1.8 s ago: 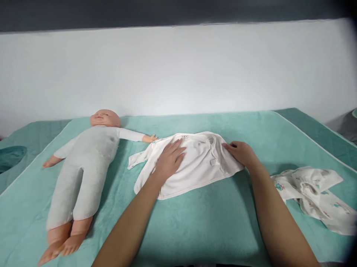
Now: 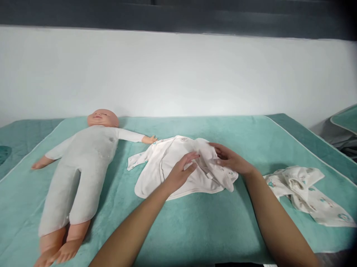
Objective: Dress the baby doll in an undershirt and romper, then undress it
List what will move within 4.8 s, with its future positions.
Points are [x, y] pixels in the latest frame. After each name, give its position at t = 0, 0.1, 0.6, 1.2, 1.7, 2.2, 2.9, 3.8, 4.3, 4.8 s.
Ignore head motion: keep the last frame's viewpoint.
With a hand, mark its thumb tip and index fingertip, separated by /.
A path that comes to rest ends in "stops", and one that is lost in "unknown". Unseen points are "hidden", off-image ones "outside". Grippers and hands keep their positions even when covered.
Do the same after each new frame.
left hand: [196, 164]/[197, 153] [193, 161]/[194, 150] [187, 156]/[190, 154] [186, 155]/[191, 151] [194, 163]/[198, 152] [183, 152]/[186, 149] [181, 152]/[179, 144] [181, 152]/[179, 144] [181, 152]/[180, 145] [180, 154]/[180, 148]
right hand: [216, 162]/[208, 146] [213, 165]/[203, 151] [208, 171]/[216, 173] [228, 137]/[226, 141] [231, 136]/[229, 137] [203, 154]/[206, 156] [212, 136]/[212, 137] [217, 143]/[215, 140] [234, 143]/[229, 145] [234, 141]/[238, 140]

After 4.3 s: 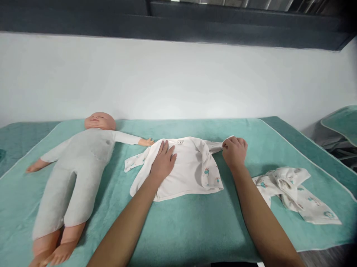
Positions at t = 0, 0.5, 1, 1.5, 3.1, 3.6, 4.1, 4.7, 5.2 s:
baby doll with white cloth body: [78, 162] [78, 162] [78, 162] [78, 162] [84, 166] [76, 164] [158, 162] [191, 171] [193, 174]
left hand: [176, 155]/[176, 147] [176, 156]/[176, 150] [176, 156]/[175, 150] [175, 156]/[178, 150] [53, 172]/[80, 172] [49, 173]/[77, 170] [138, 183]/[150, 164] [166, 170]/[167, 167] [152, 154]/[153, 155]
right hand: [227, 146]/[223, 147] [228, 143]/[232, 142] [235, 138]/[238, 137] [215, 145]/[212, 139] [98, 134]/[112, 129] [79, 131]/[80, 132] [156, 123]/[152, 119] [192, 138]/[194, 129] [152, 166]/[152, 155]

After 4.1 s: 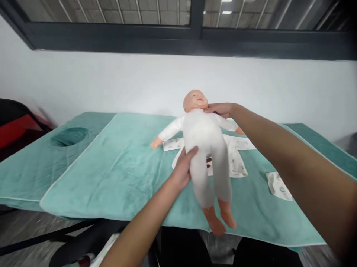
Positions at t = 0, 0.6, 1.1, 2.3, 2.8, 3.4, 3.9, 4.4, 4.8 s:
baby doll with white cloth body: [205, 139] [218, 158] [221, 159] [223, 157] [221, 152] [214, 152] [213, 155] stops
white printed baby undershirt: [212, 156] [212, 156] [205, 159] [205, 152] [209, 150] [212, 146] [205, 148] [206, 150] [201, 150]
left hand: [198, 147]/[196, 141] [204, 150]/[202, 150] [187, 141]/[187, 142] [196, 132]/[195, 133] [192, 133]/[190, 133] [217, 129]/[213, 127] [200, 169]/[198, 157] [204, 177]/[203, 179] [170, 155]/[165, 155]
right hand: [202, 113]/[196, 112] [220, 131]/[221, 125] [189, 149]/[187, 141] [221, 133]/[224, 137] [231, 147]/[231, 145] [223, 143]/[218, 139] [223, 143]/[219, 139] [225, 144]/[220, 139] [225, 145]/[220, 139]

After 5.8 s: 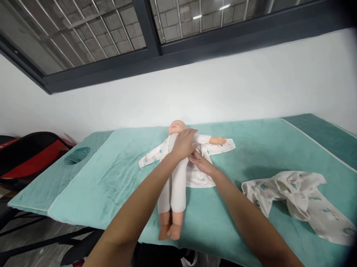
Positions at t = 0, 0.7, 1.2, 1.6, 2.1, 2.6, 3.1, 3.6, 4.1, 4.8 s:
white printed baby undershirt: [184, 159] [187, 157] [190, 156] [188, 154] [180, 155] [177, 156] [178, 157] [183, 151] stops
left hand: [194, 144]/[197, 133] [192, 139]/[195, 138] [190, 141]/[194, 139] [207, 147]/[207, 142] [175, 138]/[178, 138] [161, 164]/[162, 163] [162, 161]/[167, 162] [171, 151]/[174, 148] [159, 153]/[158, 152] [158, 156]/[159, 153]
right hand: [188, 157]/[185, 148] [214, 144]/[214, 144] [220, 137]/[223, 138] [208, 145]/[208, 134] [197, 159]/[192, 152] [189, 163]/[190, 165] [206, 146]/[205, 155] [199, 151]/[200, 150] [206, 152]/[210, 157] [203, 169]/[208, 171]

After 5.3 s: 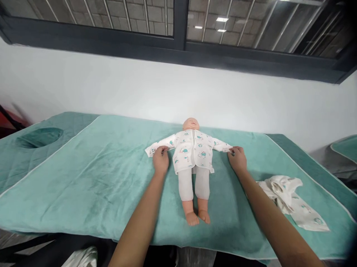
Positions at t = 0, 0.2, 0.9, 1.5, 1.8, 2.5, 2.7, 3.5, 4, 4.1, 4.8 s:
white printed baby romper pants: [286, 195] [286, 195] [286, 195] [286, 195] [286, 195] [290, 202] [269, 243] hidden [248, 238] [240, 238] hidden
left hand: [165, 151]/[168, 148] [166, 151]/[169, 149] [184, 169]/[179, 159] [175, 166]/[174, 159] [174, 170]/[174, 158] [193, 187]/[196, 176] [238, 231]/[238, 196] unknown
right hand: [230, 152]/[229, 150] [227, 153]/[226, 153] [207, 179]/[208, 172] [220, 164]/[220, 168] [226, 173]/[222, 169] [260, 185]/[264, 191] [285, 231]/[281, 222] unknown

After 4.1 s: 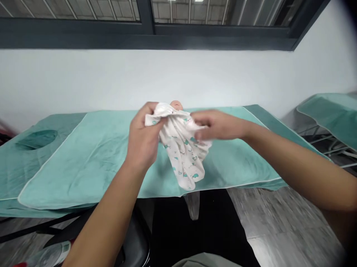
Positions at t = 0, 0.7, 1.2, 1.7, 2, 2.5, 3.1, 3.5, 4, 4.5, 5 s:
white printed baby romper pants: [183, 139] [235, 222] [194, 196] [184, 190] [183, 191] [185, 180] [193, 165] [189, 157] [183, 150] [176, 150] [179, 146]
left hand: [175, 115]/[172, 115] [202, 147]/[199, 130] [183, 149]/[181, 137] [179, 160]/[176, 145] [185, 173]/[186, 167] [187, 164]/[187, 164] [193, 150]/[191, 149] [190, 135]/[189, 135] [173, 128]/[173, 129] [168, 134]/[168, 135] [173, 141]/[174, 141]
right hand: [191, 138]/[192, 138] [250, 174]/[221, 165] [204, 187]/[191, 179] [192, 176]/[178, 164] [190, 188]/[183, 180] [200, 165]/[200, 168] [202, 149]/[201, 150] [199, 136]/[195, 134] [199, 142]/[195, 138] [171, 141]/[178, 141] [175, 128]/[176, 132]

